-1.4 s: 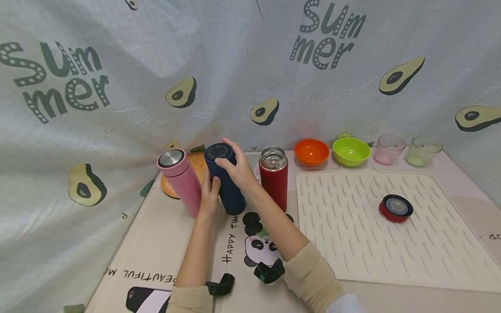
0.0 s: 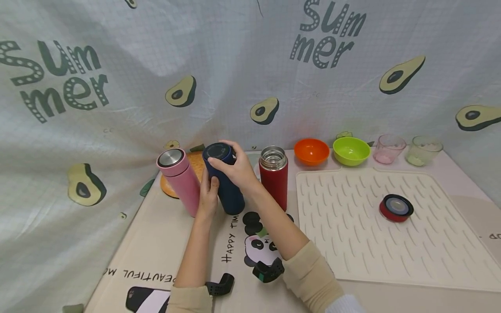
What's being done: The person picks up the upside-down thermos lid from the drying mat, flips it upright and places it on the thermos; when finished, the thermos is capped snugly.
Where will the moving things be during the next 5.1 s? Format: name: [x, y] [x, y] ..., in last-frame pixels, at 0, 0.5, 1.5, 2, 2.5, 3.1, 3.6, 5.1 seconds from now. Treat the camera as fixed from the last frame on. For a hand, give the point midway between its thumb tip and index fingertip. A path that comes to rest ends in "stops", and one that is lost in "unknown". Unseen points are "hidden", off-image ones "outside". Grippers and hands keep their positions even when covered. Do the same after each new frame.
red thermos lid with steel top: [396, 208] [396, 208] [396, 208] [396, 208] [398, 209] [377, 200] [317, 208] [289, 211]
left hand: [210, 165] [210, 166] [196, 158] [226, 172] [284, 204] [296, 218] [293, 216] [280, 207]
right hand: [212, 151] [213, 151] [294, 176] [387, 178] [395, 199] [368, 199] [310, 208] [287, 208]

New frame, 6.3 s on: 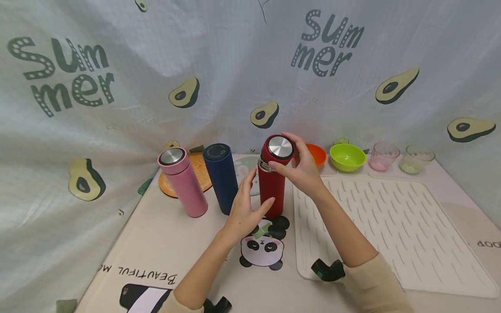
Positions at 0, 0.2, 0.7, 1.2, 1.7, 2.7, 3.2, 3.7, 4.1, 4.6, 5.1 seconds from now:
left hand: [261, 183] [258, 181] [257, 162] [259, 164] stops

